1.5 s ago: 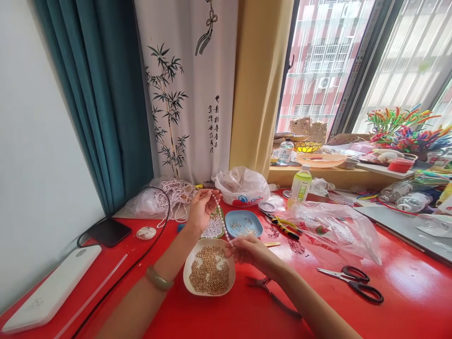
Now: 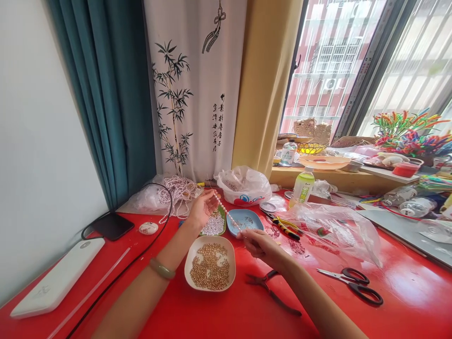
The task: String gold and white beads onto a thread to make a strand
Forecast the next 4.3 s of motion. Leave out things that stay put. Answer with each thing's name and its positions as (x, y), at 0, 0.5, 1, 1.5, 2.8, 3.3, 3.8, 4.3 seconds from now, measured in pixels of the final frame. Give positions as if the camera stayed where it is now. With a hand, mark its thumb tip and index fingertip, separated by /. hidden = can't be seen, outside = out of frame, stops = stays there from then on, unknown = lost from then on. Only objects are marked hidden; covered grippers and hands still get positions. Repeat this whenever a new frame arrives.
pearl and gold beaded strand: (228, 214) (240, 218) (248, 222) (241, 229) (246, 223) (247, 224) (246, 224) (243, 226)
left hand: (214, 193)/(213, 191) (231, 199)/(229, 199) (238, 210)/(236, 209) (246, 220)/(243, 220) (246, 215)/(245, 216) stops
right hand: (244, 231)/(240, 240) (247, 228)/(248, 235) (260, 216)/(258, 222) (253, 220)/(248, 221) (252, 226)/(245, 228) (251, 227)/(243, 229) (251, 228)/(242, 230) (252, 227)/(245, 232)

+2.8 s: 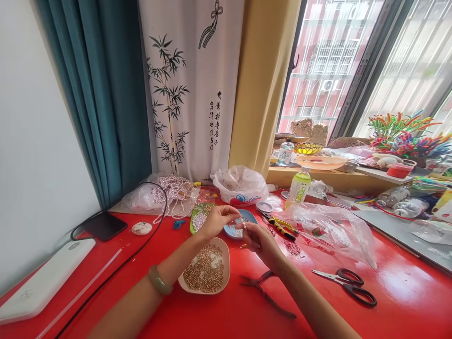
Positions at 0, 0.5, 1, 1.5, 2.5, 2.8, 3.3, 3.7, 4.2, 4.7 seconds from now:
right hand: (247, 227)/(240, 229) (246, 228)/(238, 229) (245, 228)/(236, 231) (246, 227)/(239, 233) (245, 229)/(238, 237) (243, 228)/(235, 236) (243, 225)/(234, 229) (238, 231)/(232, 235) (242, 231)/(237, 236) (238, 231)/(233, 238)

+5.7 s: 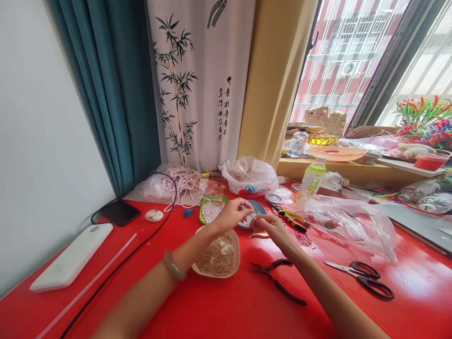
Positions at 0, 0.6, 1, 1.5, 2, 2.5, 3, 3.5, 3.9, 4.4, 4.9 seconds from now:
pearl and gold beaded strand: (251, 218) (240, 212) (241, 211) (242, 211) (242, 211) (242, 211) (244, 213) (245, 214) (249, 219) (253, 226) (261, 242)
left hand: (253, 210)/(251, 210) (227, 188)/(225, 187) (227, 188)/(225, 187) (228, 189)/(226, 189) (229, 190)/(227, 189) (230, 191)/(227, 191) (232, 192)/(229, 192) (236, 194)/(232, 194) (238, 196)/(234, 197) (240, 197)/(236, 198) (242, 199)/(239, 200)

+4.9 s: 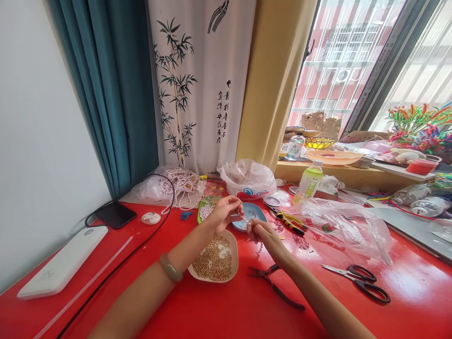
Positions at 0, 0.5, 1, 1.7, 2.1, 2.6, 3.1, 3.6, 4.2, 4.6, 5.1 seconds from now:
pearl and gold beaded strand: (259, 246) (262, 249) (263, 250) (268, 255) (269, 256) (266, 253) (244, 241) (250, 233) stops
left hand: (241, 201)/(237, 203) (244, 204)/(240, 205) (247, 206)/(242, 207) (246, 208)/(244, 209) (247, 208)/(245, 210) (251, 211)/(247, 212) (251, 211)/(249, 212) (255, 210)/(253, 212) (246, 205)/(246, 207) (239, 208)/(241, 209) (237, 212)/(239, 214)
right hand: (254, 227)/(250, 234) (254, 229)/(250, 235) (254, 228)/(251, 235) (253, 223)/(249, 231) (252, 223)/(247, 232) (252, 221)/(249, 232) (257, 212)/(250, 214) (254, 199)/(254, 205) (260, 195)/(260, 200) (260, 197)/(262, 202) (258, 199)/(260, 204)

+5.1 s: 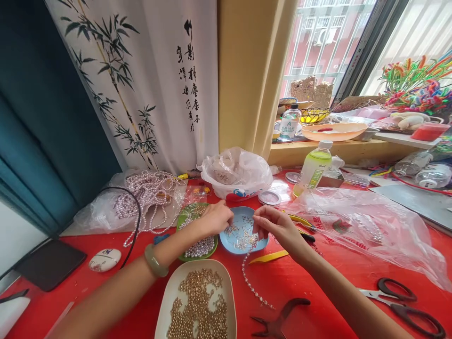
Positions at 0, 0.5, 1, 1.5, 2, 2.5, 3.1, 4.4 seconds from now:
pearl and gold beaded strand: (245, 275) (246, 273) (247, 280) (257, 313) (259, 312) (260, 313) (262, 313) (251, 311)
left hand: (227, 225)/(230, 226) (227, 225)/(230, 231) (230, 223)/(229, 221) (231, 252)/(226, 246) (233, 257)/(231, 253) (234, 262)/(234, 259) (237, 267)/(237, 262) (250, 265)/(254, 266)
right hand: (253, 216)/(257, 221) (254, 214)/(257, 220) (251, 217)/(254, 223) (242, 259)/(245, 266) (243, 271)/(247, 281) (245, 273)/(248, 283) (243, 275)/(248, 284) (265, 248)/(261, 257)

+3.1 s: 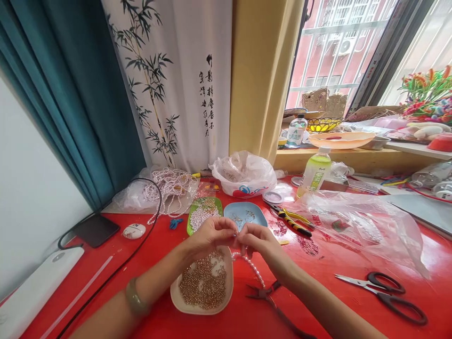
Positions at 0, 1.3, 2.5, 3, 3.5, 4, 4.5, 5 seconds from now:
pearl and gold beaded strand: (251, 265) (242, 257) (247, 262) (252, 264) (254, 263) (257, 263) (242, 260) (241, 263)
left hand: (236, 233)/(236, 233) (244, 228)/(248, 233) (203, 209)/(206, 210) (208, 207)/(208, 208) (206, 202)/(207, 203) (216, 204)/(216, 206) (231, 216)/(229, 219) (231, 216)/(228, 219)
right hand: (239, 239)/(242, 245) (255, 214)/(252, 223) (251, 226)/(253, 232) (248, 231)/(250, 239) (246, 235)/(248, 243) (245, 238)/(248, 246) (243, 244)/(246, 251) (242, 245)/(246, 252)

